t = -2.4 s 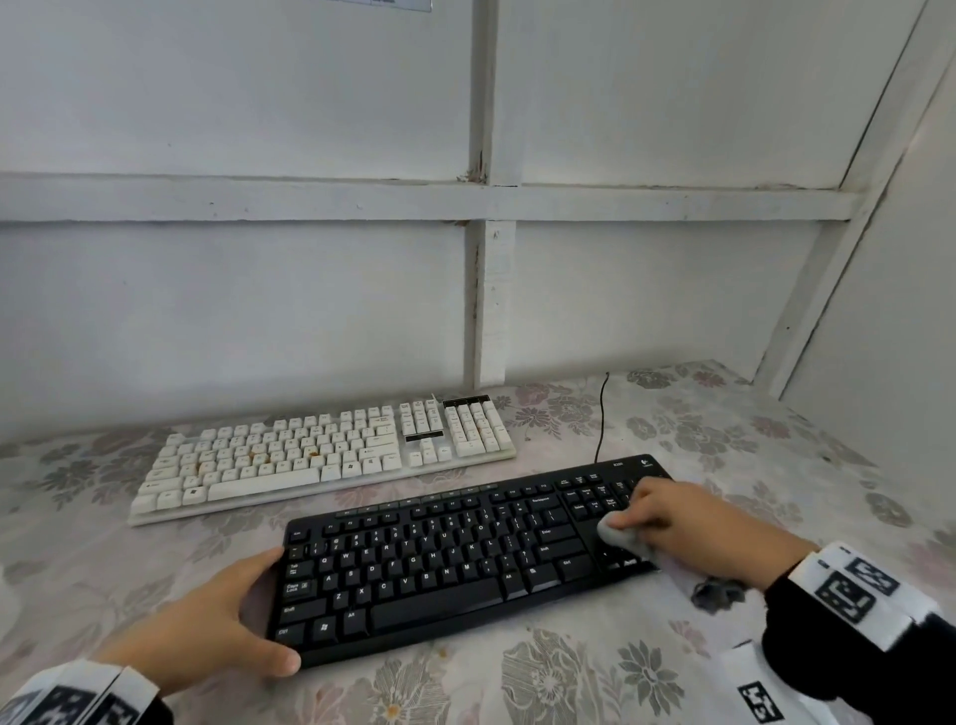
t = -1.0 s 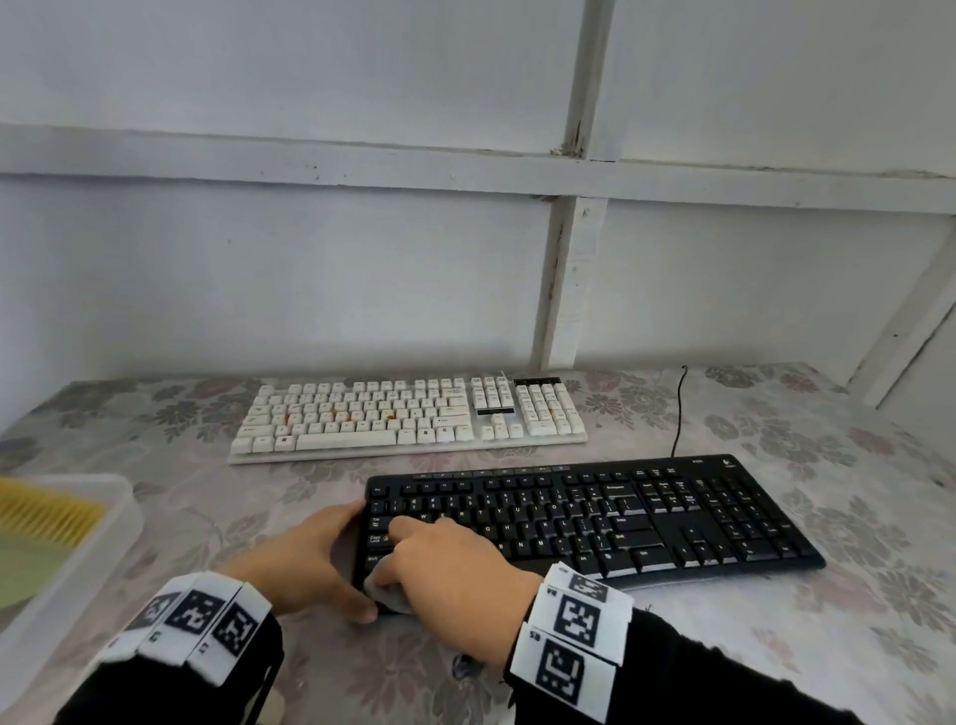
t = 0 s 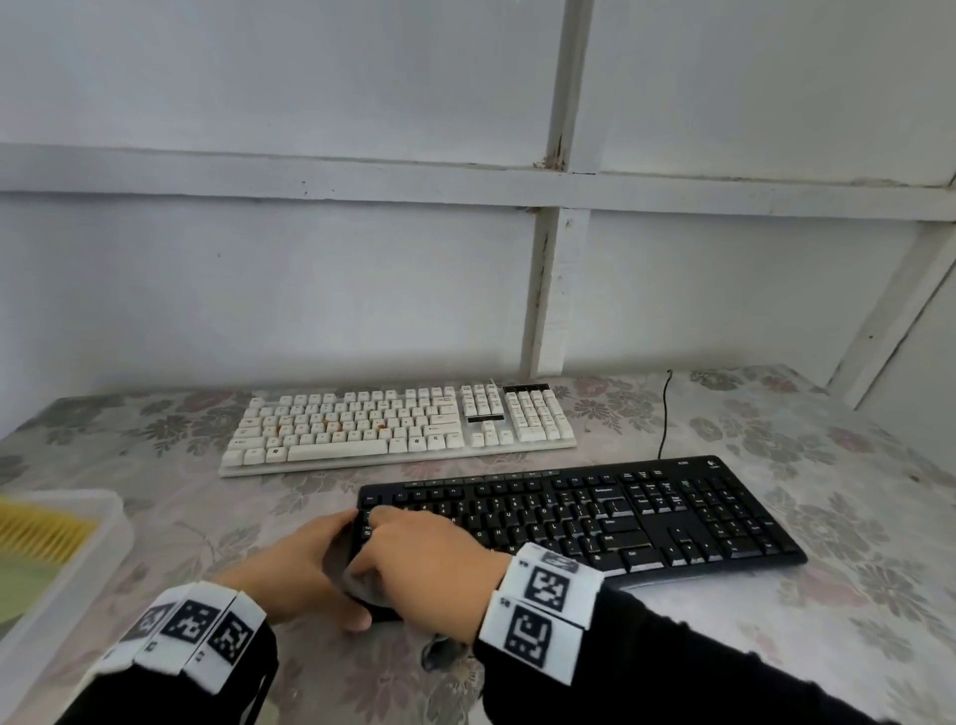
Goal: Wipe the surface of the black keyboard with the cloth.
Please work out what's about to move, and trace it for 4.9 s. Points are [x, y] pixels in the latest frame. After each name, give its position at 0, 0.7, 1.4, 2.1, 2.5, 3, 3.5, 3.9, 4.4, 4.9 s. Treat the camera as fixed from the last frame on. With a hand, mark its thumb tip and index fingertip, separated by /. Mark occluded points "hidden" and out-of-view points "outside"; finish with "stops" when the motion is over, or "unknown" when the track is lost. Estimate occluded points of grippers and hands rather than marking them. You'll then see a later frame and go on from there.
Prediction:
black keyboard: [568, 522] [560, 529] [563, 527] [555, 534] stops
gray cloth: [363, 583] [554, 579] [468, 593] [609, 573] [710, 567] [621, 571] [642, 561] [684, 566] [747, 546] [782, 552]
left hand: [361, 626]/[387, 530] [371, 633]/[365, 505] [369, 633]/[367, 509] stops
right hand: [371, 570]/[371, 564] [570, 565]/[579, 594] [503, 587]/[498, 609] [616, 560]/[606, 575] [708, 550]/[713, 559] [621, 568]/[615, 575] [629, 550]/[624, 568] [688, 558]/[679, 568] [774, 542]/[751, 551] [770, 532]/[772, 554]

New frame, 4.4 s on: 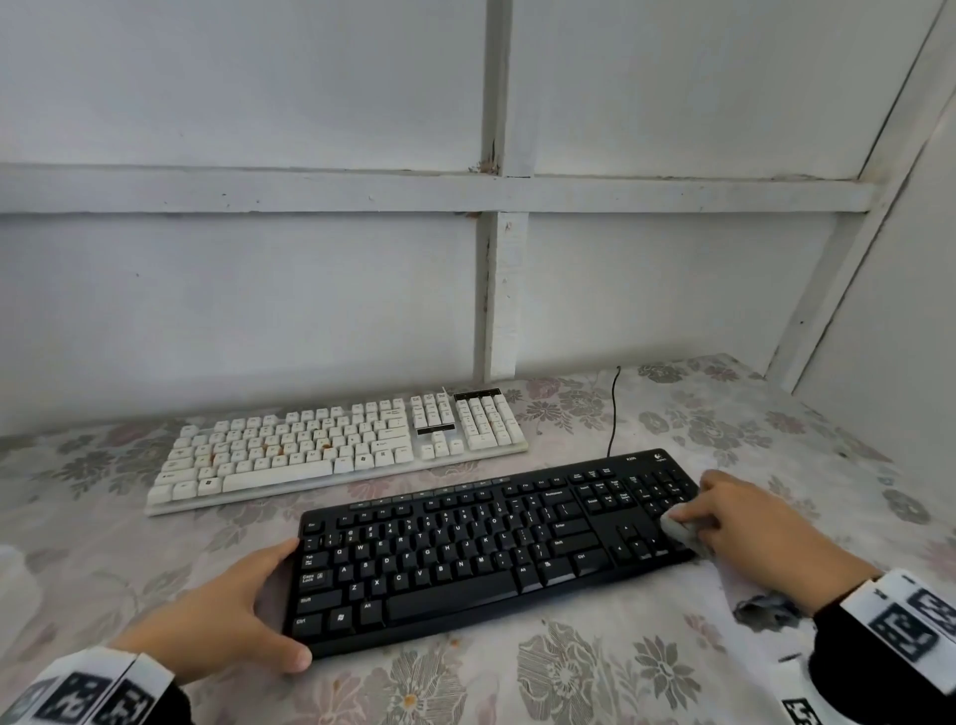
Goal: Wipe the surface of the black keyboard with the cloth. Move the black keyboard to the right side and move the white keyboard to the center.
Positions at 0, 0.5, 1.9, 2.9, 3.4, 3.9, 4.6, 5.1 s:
gray cloth: [690, 537] [723, 540] [757, 581] [454, 579] outside outside outside outside
left hand: [304, 682]/[319, 537] [309, 680]/[315, 538] [329, 670]/[307, 545] [68, 677]/[67, 587] outside outside outside outside
right hand: [714, 531]/[694, 541] [711, 521]/[714, 542] [723, 539]/[687, 524] [411, 545]/[381, 511] outside outside outside outside

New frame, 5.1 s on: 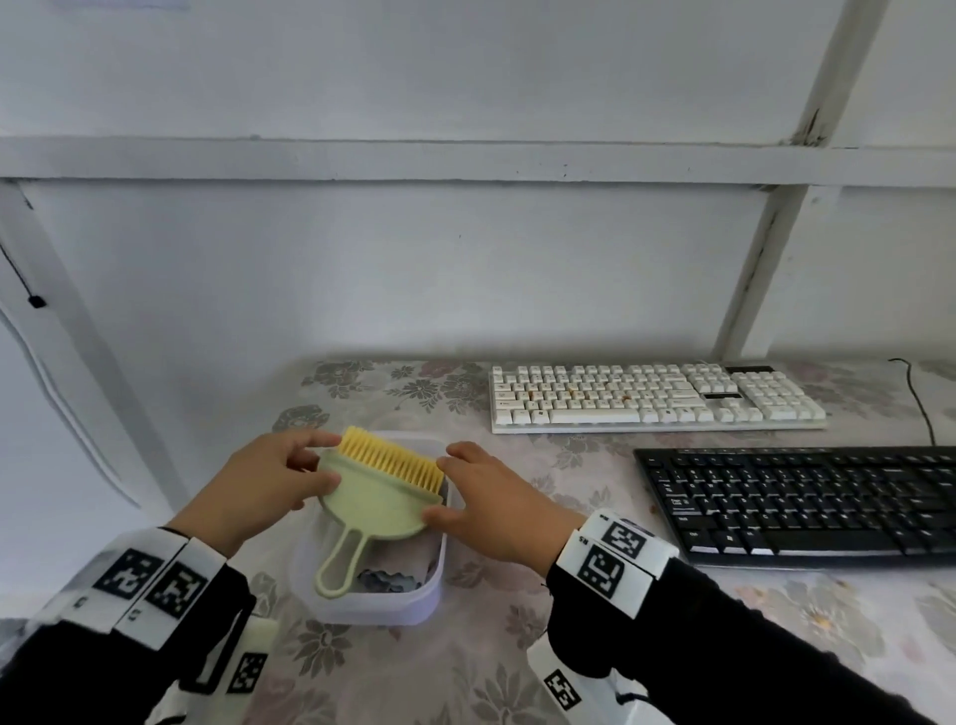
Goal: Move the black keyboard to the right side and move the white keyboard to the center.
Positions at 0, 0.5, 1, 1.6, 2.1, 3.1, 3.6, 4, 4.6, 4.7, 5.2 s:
black keyboard: [859, 502] [859, 502] [859, 502] [849, 502] [829, 503] outside outside [939, 408] [939, 399] [909, 403] outside
left hand: [335, 475]/[346, 437] [352, 462]/[354, 436] [655, 464]/[661, 427] [755, 548]/[684, 475] [745, 581]/[698, 482] outside/[869, 452] [954, 459]/[881, 410] [914, 430]/[854, 394] [903, 425]/[852, 383] [897, 427]/[848, 382] [719, 439]/[675, 392]
right hand: [420, 511]/[432, 465] [570, 511]/[569, 454] [941, 508]/[910, 469] outside outside outside outside outside outside outside [881, 411]/[869, 375]

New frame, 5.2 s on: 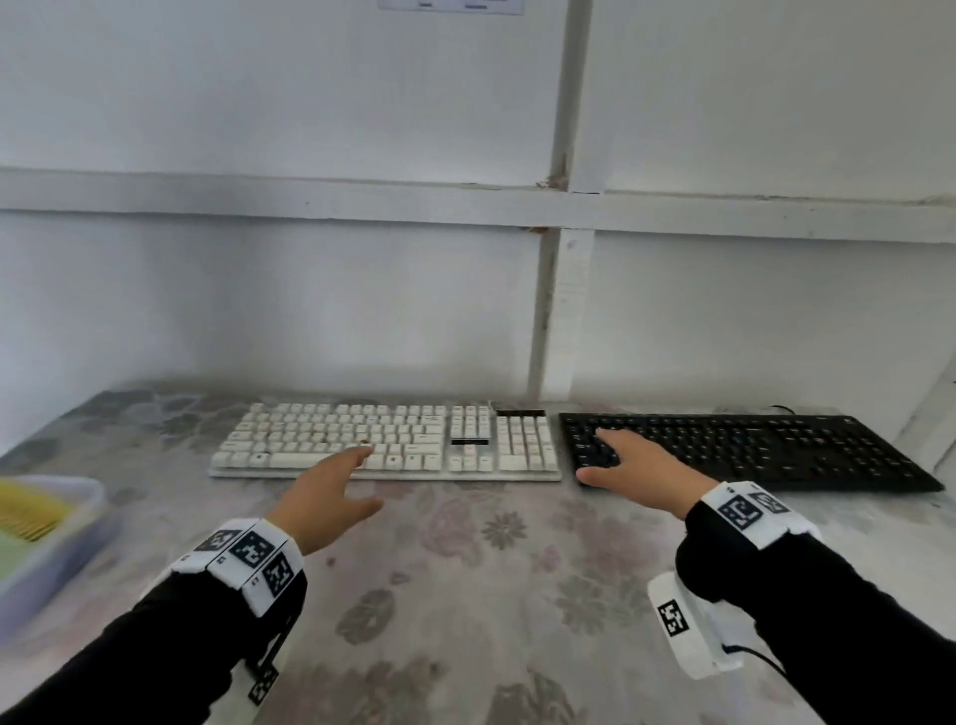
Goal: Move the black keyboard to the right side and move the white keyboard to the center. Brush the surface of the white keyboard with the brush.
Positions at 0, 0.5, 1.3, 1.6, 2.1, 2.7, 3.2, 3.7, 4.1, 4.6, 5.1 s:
white keyboard: [387, 439] [385, 440] [387, 442] [386, 459] [372, 524] [431, 563] [466, 577] [456, 573] stops
green brush with yellow bristles: [18, 523] [18, 523] [18, 523] [18, 523] [18, 523] [18, 523] [18, 523] [18, 523] [18, 523] outside [140, 443]
left hand: [384, 494]/[371, 441] [253, 475]/[246, 438] [259, 470]/[242, 432] [250, 492]/[231, 463] [216, 565]/[192, 524] [251, 619]/[242, 568] [278, 631]/[264, 564] [187, 577]/[186, 500] outside outside outside
right hand: [576, 467]/[598, 426] [486, 469]/[530, 448] [512, 474]/[546, 463] [527, 491]/[566, 482] [541, 569]/[541, 536] [621, 621]/[620, 583] [662, 636]/[665, 604] [421, 554]/[440, 488] outside/[18, 511] outside [94, 434]/[69, 433]

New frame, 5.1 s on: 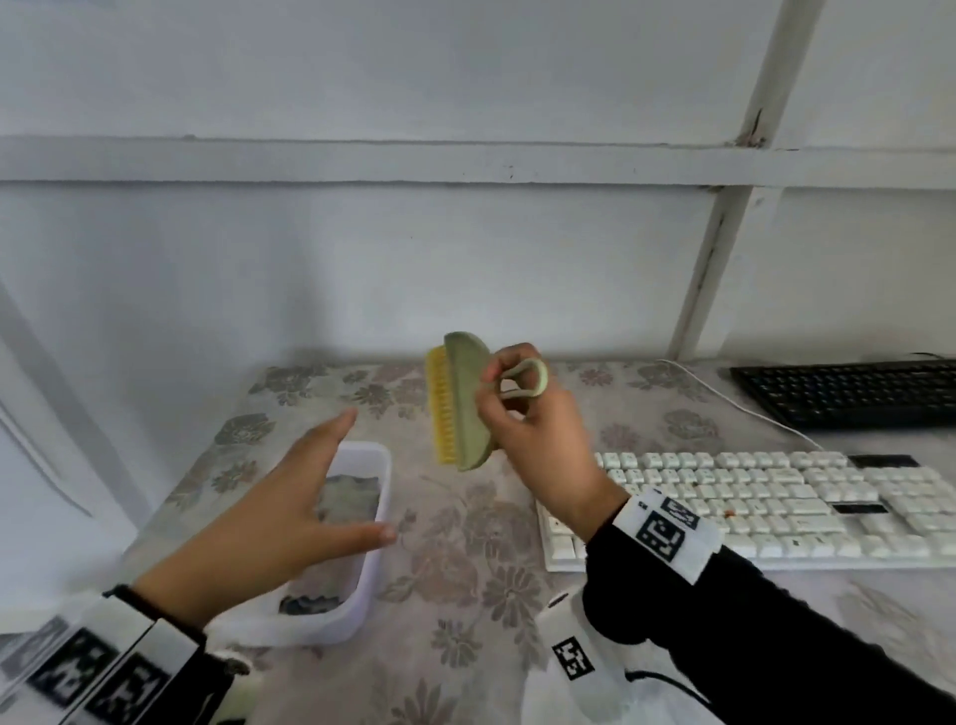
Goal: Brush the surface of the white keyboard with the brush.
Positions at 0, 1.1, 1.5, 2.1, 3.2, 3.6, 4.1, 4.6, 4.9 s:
white keyboard: [754, 507] [723, 507] [739, 501] [754, 496] [763, 498] [771, 497] [749, 498] [726, 500] [747, 498]
green brush with yellow bristles: [468, 401] [942, 477] [950, 462] outside outside outside outside outside outside
left hand: [400, 541]/[366, 399] [615, 584]/[532, 475] [616, 584]/[580, 495] [645, 576]/[579, 462] [655, 586]/[576, 466] [642, 582]/[592, 452] [613, 581]/[589, 451] [602, 577]/[563, 445] [615, 578]/[580, 442]
right hand: [481, 388]/[486, 385] outside outside outside outside outside outside outside outside

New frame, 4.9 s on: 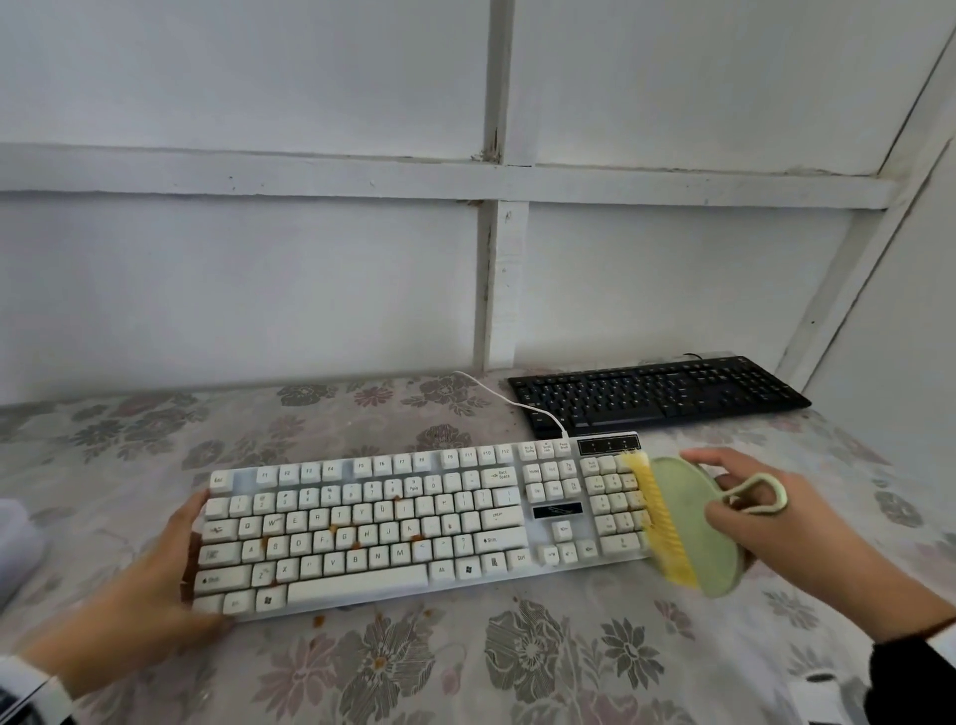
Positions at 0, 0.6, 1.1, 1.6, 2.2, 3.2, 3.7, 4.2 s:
green brush with yellow bristles: [693, 523] [690, 494] [696, 515] [665, 523] [671, 501] [654, 538] [637, 504] [642, 517]
left hand: [243, 633]/[227, 482] [247, 620]/[234, 502] [236, 630]/[228, 494] [242, 629]/[229, 497] [239, 626]/[227, 496] [255, 632]/[223, 495] [250, 611]/[245, 500] [246, 624]/[226, 498]
right hand: [707, 508]/[673, 460] [713, 480]/[679, 430] [710, 496]/[676, 450] [681, 513]/[647, 470] [689, 483]/[659, 438] [662, 520]/[630, 478] [651, 486]/[622, 442] [652, 493]/[624, 456]

